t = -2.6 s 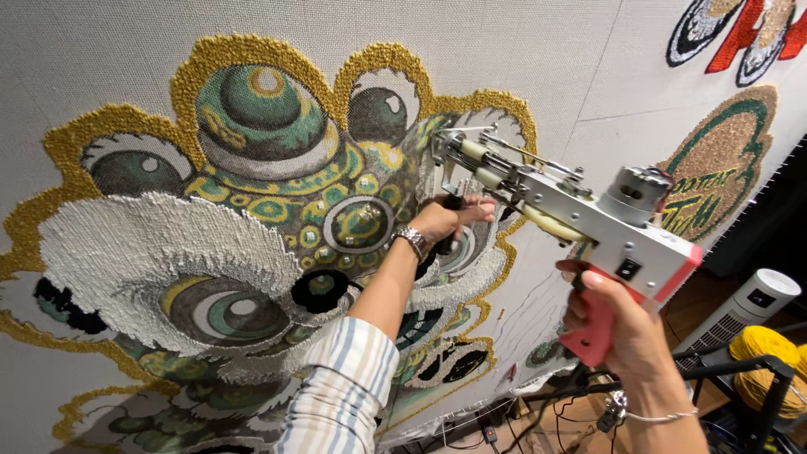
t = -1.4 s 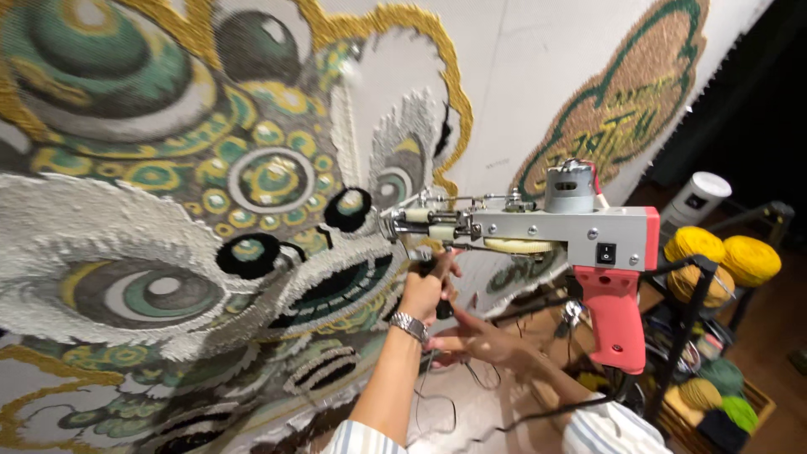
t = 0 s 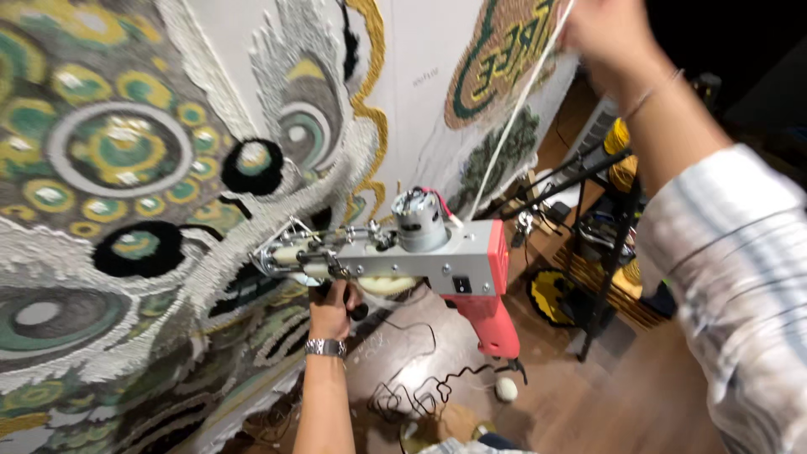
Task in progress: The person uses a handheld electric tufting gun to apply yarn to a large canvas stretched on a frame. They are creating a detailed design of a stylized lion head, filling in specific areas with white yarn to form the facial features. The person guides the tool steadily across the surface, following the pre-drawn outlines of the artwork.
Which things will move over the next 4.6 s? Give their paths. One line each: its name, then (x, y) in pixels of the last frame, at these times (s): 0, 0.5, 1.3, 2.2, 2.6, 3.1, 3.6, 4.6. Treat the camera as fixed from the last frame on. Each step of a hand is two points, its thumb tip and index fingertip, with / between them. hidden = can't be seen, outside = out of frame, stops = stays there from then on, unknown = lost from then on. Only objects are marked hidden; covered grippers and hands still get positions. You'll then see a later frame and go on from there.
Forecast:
silver and pink tufting gun: (414, 260) (405, 225) (480, 216) (478, 218) (464, 204) (430, 193) (423, 191) (355, 197)
white yarn strand: (520, 107) (383, 278) (383, 324) (370, 338) (370, 293) (353, 285) (350, 287) hidden
left hand: (344, 277)/(347, 287) (335, 261)/(339, 270) (383, 241)/(386, 240) (376, 255)/(376, 250) (363, 226)/(346, 229) (340, 210)/(325, 227) (335, 209)/(320, 225) (262, 214)/(254, 218)
right hand: outside/(574, 8) (514, 202)/(487, 189) (516, 240)/(503, 250) (516, 244)/(503, 251) (484, 242)/(481, 243) (444, 229)/(447, 230) (437, 225)/(440, 232) (357, 249)/(369, 258)

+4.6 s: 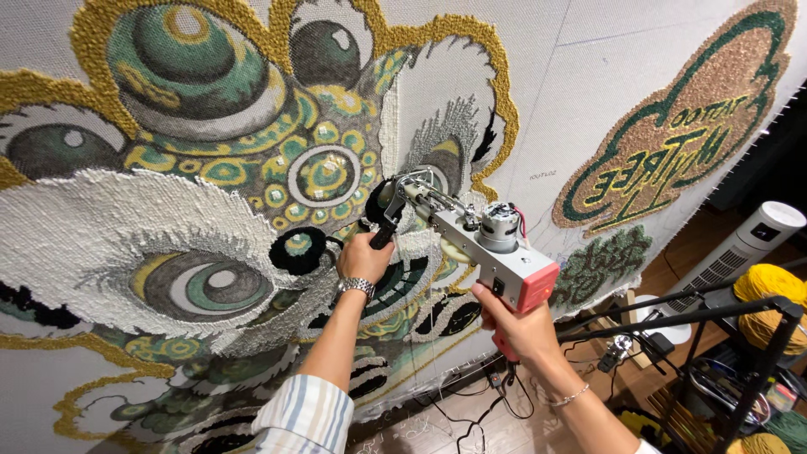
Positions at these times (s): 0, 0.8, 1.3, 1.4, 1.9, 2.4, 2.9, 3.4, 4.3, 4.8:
silver and pink tufting gun: (479, 247) (478, 240) (480, 230) (479, 227) (485, 203) (490, 174) (495, 149) (504, 133) (604, 158) (599, 225)
white yarn strand: hidden (433, 318) (435, 289) (432, 309) (425, 321) (432, 311) (463, 313) (447, 283) (460, 273) (475, 304)
left hand: (394, 241)/(385, 244) (382, 233)/(376, 232) (380, 223)/(372, 218) (380, 219)/(372, 215) (378, 200)/(369, 194) (373, 176)/(369, 181) (369, 156)/(364, 156) (367, 141)/(364, 145) (486, 163)/(488, 168) (482, 230)/(490, 227)
right hand: (478, 290)/(484, 301) (473, 284)/(485, 309) (473, 271)/(481, 293) (473, 270)/(483, 295) (479, 250)/(485, 265) (481, 222)/(487, 234) (483, 199)/(490, 210) (490, 184)/(495, 197) (630, 225)/(610, 217) (621, 280)/(585, 277)

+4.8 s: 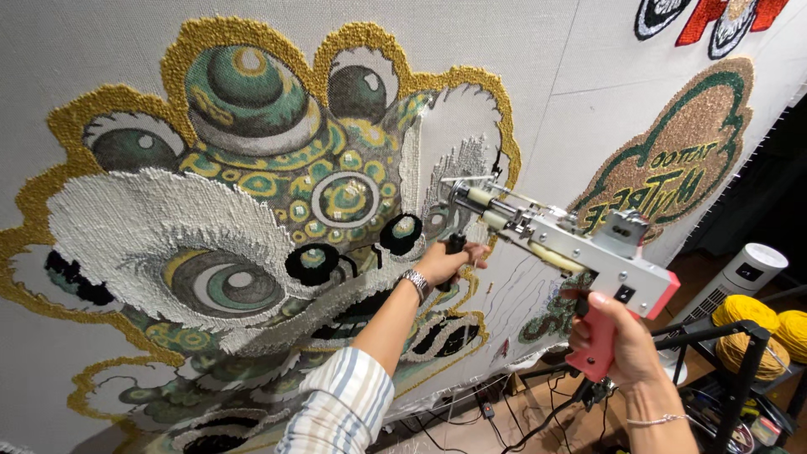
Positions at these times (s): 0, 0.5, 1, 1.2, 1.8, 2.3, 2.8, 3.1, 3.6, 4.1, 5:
silver and pink tufting gun: (580, 252) (546, 277) (555, 296) (555, 299) (548, 298) (538, 292) (534, 284) (510, 275) (477, 277) (476, 260) (486, 235)
white yarn strand: (469, 322) (447, 340) (433, 376) (436, 380) (441, 365) (439, 360) (437, 360) (427, 357) (437, 335) (447, 313) (465, 304)
left hand: (478, 253)/(485, 252) (457, 290)/(460, 294) (463, 298)/(461, 293) (464, 304)/(458, 300) (459, 300)/(451, 298) (458, 294)/(445, 298) (451, 287)/(439, 293) (428, 279)/(413, 284) (390, 264)/(383, 259) (391, 251)/(383, 245) (389, 227)/(382, 223)
right hand: (597, 299)/(568, 298) (564, 316)/(549, 325) (584, 338)/(559, 337) (585, 342)/(555, 347) (564, 338)/(538, 342) (555, 329)/(532, 336) (544, 319)/(521, 326) (509, 310)/(504, 315) (473, 312)/(477, 323) (472, 298)/(476, 313) (479, 270)/(482, 283)

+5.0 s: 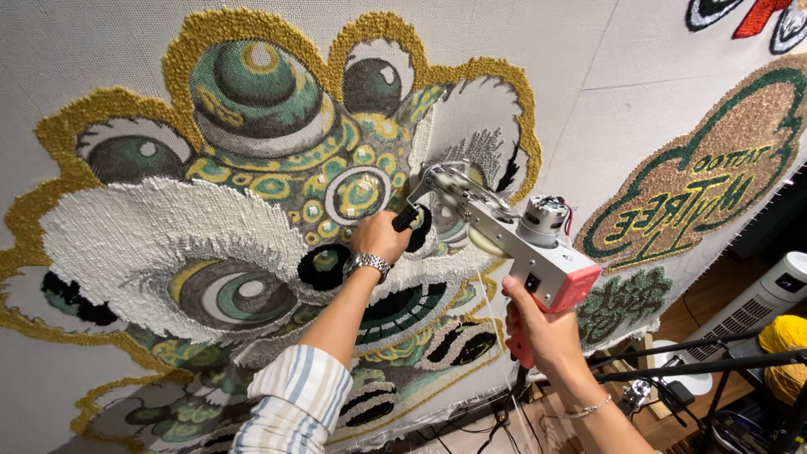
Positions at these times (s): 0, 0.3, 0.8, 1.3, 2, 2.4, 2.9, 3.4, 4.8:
silver and pink tufting gun: (514, 243) (520, 232) (526, 209) (535, 186) (544, 162) (569, 178) (638, 209) (638, 265) (582, 306)
white yarn strand: (489, 315) (499, 338) (524, 382) (458, 336) (510, 391) (445, 304) (489, 298) (489, 345) (468, 366)
left hand: (408, 233)/(401, 229) (409, 223)/(401, 220) (411, 204)/(403, 201) (411, 183)/(398, 175) (411, 164)/(401, 159) (452, 177)/(441, 181) (520, 211)/(518, 211) (520, 269)/(517, 268) (484, 310)/(489, 313)
right hand: (509, 283)/(511, 297) (513, 273)/(515, 283) (520, 251)/(521, 262) (526, 227)/(527, 244) (533, 209)/(535, 219) (560, 231)/(544, 234) (661, 272)/(625, 268) (667, 326)/(622, 319) (604, 351)/(571, 355)

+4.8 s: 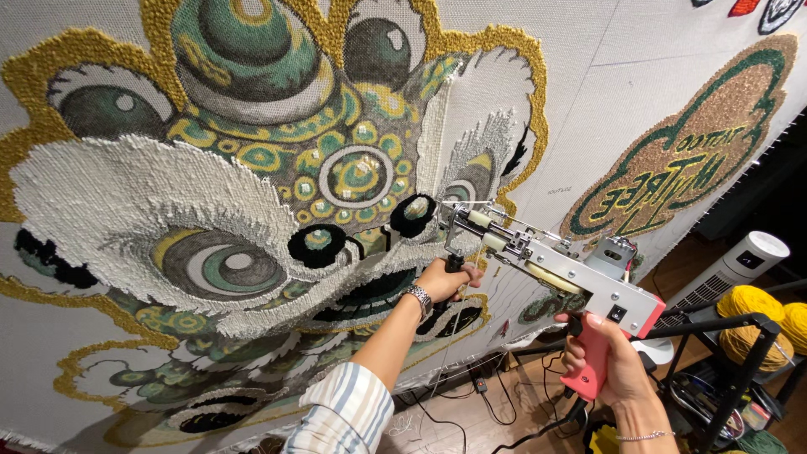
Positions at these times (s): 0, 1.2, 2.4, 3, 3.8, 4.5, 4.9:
silver and pink tufting gun: (572, 271) (554, 263) (499, 251) (503, 235) (514, 217) (523, 202) (532, 188)
white yarn strand: (454, 328) (444, 331) (446, 309) (455, 291) (448, 362) (469, 311) hidden
left hand: (473, 273)/(477, 276) (466, 266)/(462, 271) (405, 228)/(398, 227) (404, 214)/(397, 209) (406, 196)/(397, 191) (409, 179)/(398, 174) (411, 167)/(397, 153)
right hand: (593, 316)/(558, 319) (565, 305)/(535, 310) (493, 287)/(495, 296) (494, 275)/(496, 285) (501, 259)/(499, 271) (507, 245)/(503, 257) (517, 233)/(513, 243)

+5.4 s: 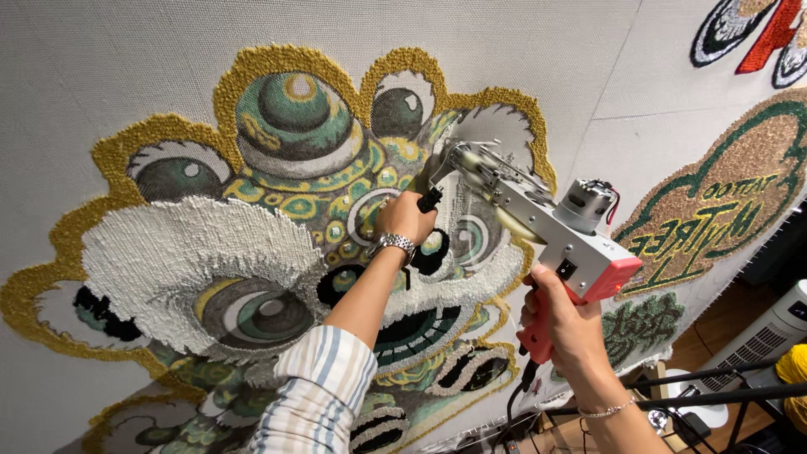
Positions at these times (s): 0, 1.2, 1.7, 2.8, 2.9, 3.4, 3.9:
silver and pink tufting gun: (552, 228) (598, 225) (667, 270) (605, 339) (601, 341) (593, 342) (564, 329)
white yarn strand: hidden (478, 324) (524, 345) (495, 392) (491, 395) (484, 393) (473, 382)
left hand: (433, 213)/(420, 202) (500, 208)/(496, 203) (541, 256)/(539, 259) (505, 340)/(500, 343) (504, 343)/(505, 344) (502, 342)/(502, 343) (485, 321)/(479, 322)
right hand: (538, 270)/(536, 278) (598, 279)/(575, 274) (689, 336)/(639, 318) (629, 388)/(611, 398) (625, 391)/(601, 395) (613, 384)/(593, 389) (569, 370)/(562, 372)

